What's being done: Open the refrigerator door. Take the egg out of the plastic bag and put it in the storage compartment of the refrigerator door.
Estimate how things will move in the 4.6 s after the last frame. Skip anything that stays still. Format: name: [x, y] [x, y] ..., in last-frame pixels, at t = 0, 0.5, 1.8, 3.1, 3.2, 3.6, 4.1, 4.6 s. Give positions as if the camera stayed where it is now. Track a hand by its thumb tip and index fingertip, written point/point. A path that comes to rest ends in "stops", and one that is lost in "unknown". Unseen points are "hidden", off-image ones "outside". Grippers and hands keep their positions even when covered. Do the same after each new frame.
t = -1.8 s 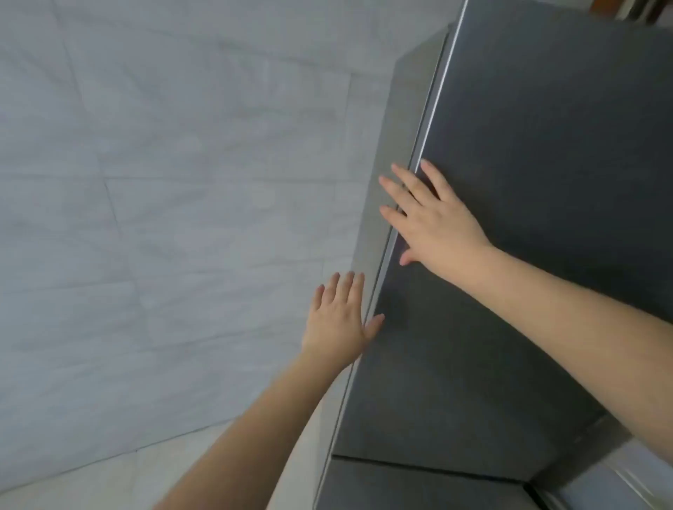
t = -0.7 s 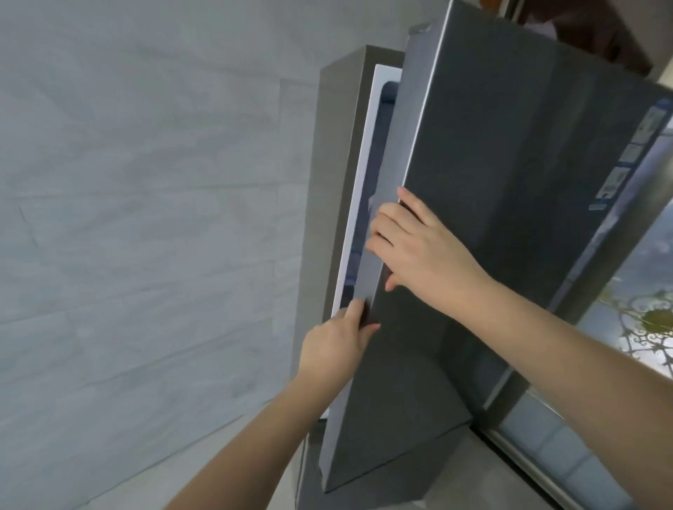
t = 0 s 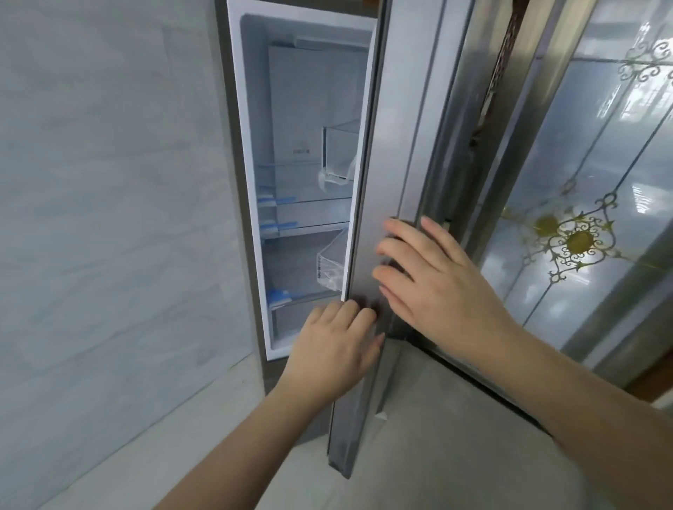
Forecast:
grey refrigerator door: [405, 200] [522, 253] [540, 222] [565, 205] [564, 205] [538, 196] stops
left hand: [378, 333]/[365, 322] [423, 370]/[432, 331] [471, 276]/[498, 253] [537, 271]/[551, 241] [539, 272]/[552, 243] [546, 282]/[548, 252] [602, 360]/[631, 333] outside
right hand: [390, 277]/[391, 272] [512, 361]/[507, 310] [531, 320]/[572, 295] [602, 291]/[625, 260] [603, 291]/[625, 263] [591, 294]/[620, 279] [637, 398]/outside outside

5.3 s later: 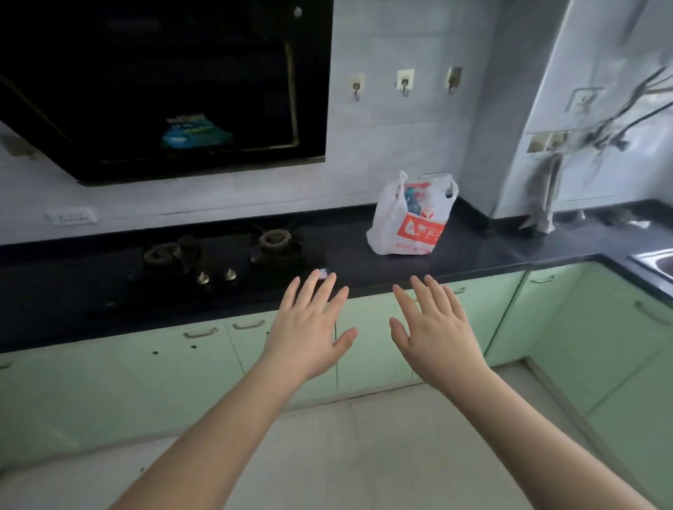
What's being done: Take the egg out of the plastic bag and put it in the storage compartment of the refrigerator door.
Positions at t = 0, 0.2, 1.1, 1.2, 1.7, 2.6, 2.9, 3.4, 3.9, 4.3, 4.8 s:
white plastic bag with red print: [410, 223] [410, 223] [410, 223] [410, 223] [410, 223] [413, 228] [410, 231] [407, 233] [402, 240] [404, 245] [405, 245]
left hand: [357, 325]/[344, 282] [389, 307]/[380, 268] [424, 233]/[420, 211] [435, 223]/[429, 202] [436, 207]/[429, 189] [414, 197]/[415, 185] [402, 199]/[396, 186] [395, 195]/[383, 186] [387, 218]/[377, 195] [394, 227]/[380, 205] [397, 231]/[379, 209]
right hand: [395, 319]/[403, 295] [420, 305]/[430, 282] [453, 243]/[463, 233] [464, 235]/[471, 228] [453, 212]/[454, 206] [426, 195]/[427, 179] [421, 192]/[427, 177] [422, 197]/[428, 180] [428, 210]/[426, 194] [428, 216]/[428, 215] [432, 218]/[434, 214]

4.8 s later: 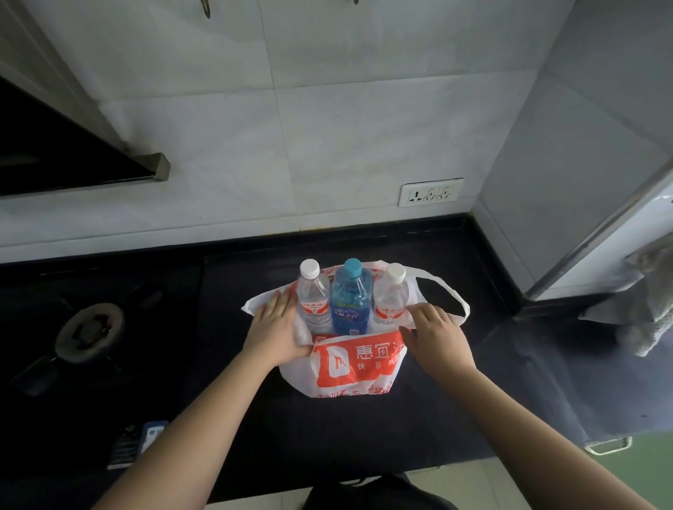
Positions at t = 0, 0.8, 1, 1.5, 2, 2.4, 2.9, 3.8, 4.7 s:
left hand: [321, 348]/[296, 284] [321, 362]/[298, 301] [317, 356]/[293, 312] [334, 367]/[335, 355] [337, 397]/[327, 392] [335, 403]/[325, 395] [313, 385]/[306, 390] [303, 357]/[304, 334] [308, 355]/[308, 325]
right hand: [399, 329]/[408, 311] [421, 356]/[414, 343] [411, 364]/[411, 347] [361, 370]/[362, 361] [370, 391]/[371, 381] [373, 393]/[376, 386] [382, 382]/[390, 379] [377, 382]/[365, 341] [384, 365]/[381, 339]

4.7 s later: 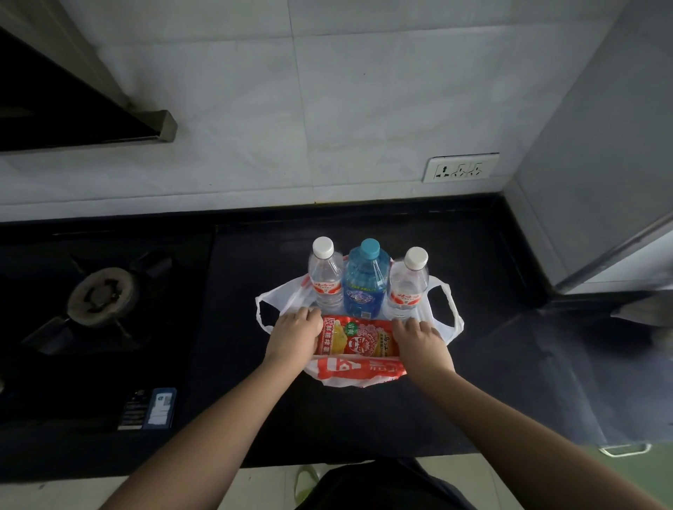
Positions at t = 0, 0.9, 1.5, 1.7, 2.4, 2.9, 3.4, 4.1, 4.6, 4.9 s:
light brown egg: [305, 321] [275, 377] [204, 429] [190, 455] outside hidden hidden hidden hidden hidden
light brown egg: [408, 328] [365, 377] [318, 412] [316, 425] outside outside hidden hidden hidden hidden
left hand: [318, 334]/[319, 304] [273, 373]/[287, 349] [199, 407]/[223, 390] [183, 430]/[206, 416] outside unknown
right hand: [396, 351]/[395, 324] [362, 355]/[356, 350] [312, 384]/[304, 375] [311, 392]/[294, 387] outside outside unknown

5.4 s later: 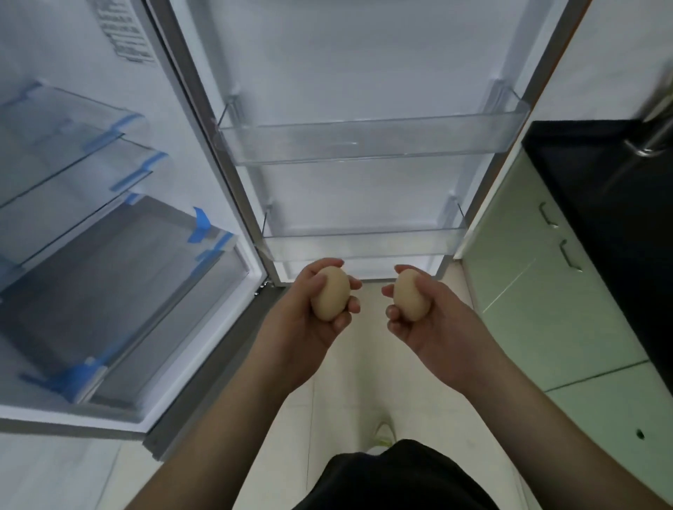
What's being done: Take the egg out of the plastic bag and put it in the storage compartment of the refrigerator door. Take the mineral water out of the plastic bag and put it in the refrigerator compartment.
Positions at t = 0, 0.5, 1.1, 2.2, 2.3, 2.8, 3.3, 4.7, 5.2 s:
light brown egg: [330, 292] [343, 158] [315, 66] [336, 116] [337, 116] [338, 117] [334, 116] [346, 124] hidden
light brown egg: [412, 294] [426, 167] [418, 53] [361, 114] [361, 115] [366, 116] [367, 116] [381, 124] hidden
left hand: [331, 276]/[344, 266] [335, 156]/[349, 148] [330, 99]/[340, 65] [342, 131]/[339, 120] [344, 135]/[339, 123] [346, 135]/[333, 130] [342, 108]/[329, 95] [484, 328]/[478, 287] outside
right hand: [411, 276]/[392, 270] [424, 153]/[404, 147] [406, 51]/[392, 42] [352, 127]/[349, 122] [352, 127]/[351, 124] [354, 126]/[359, 102] [362, 103]/[376, 100] [518, 352]/[543, 322] outside

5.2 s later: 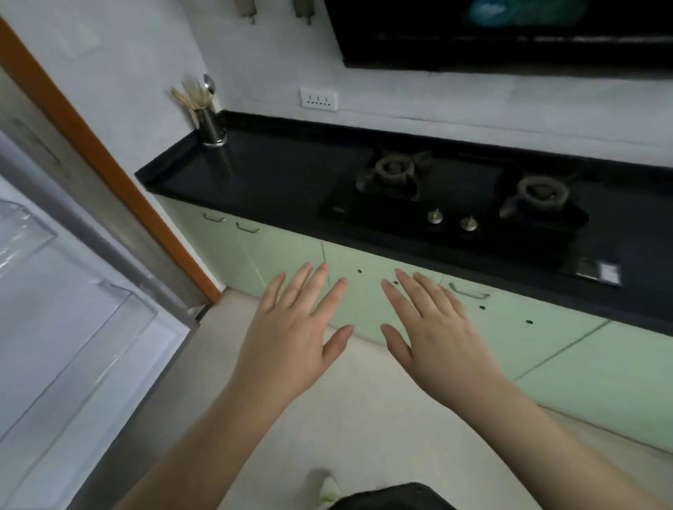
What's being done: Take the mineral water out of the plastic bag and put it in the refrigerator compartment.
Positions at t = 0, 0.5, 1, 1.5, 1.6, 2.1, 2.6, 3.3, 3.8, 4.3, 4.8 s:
left hand: [348, 321]/[337, 284] [471, 316]/[472, 278] outside outside outside outside outside outside outside outside outside
right hand: [386, 325]/[394, 291] [514, 329]/[532, 308] outside outside outside outside outside outside outside outside outside

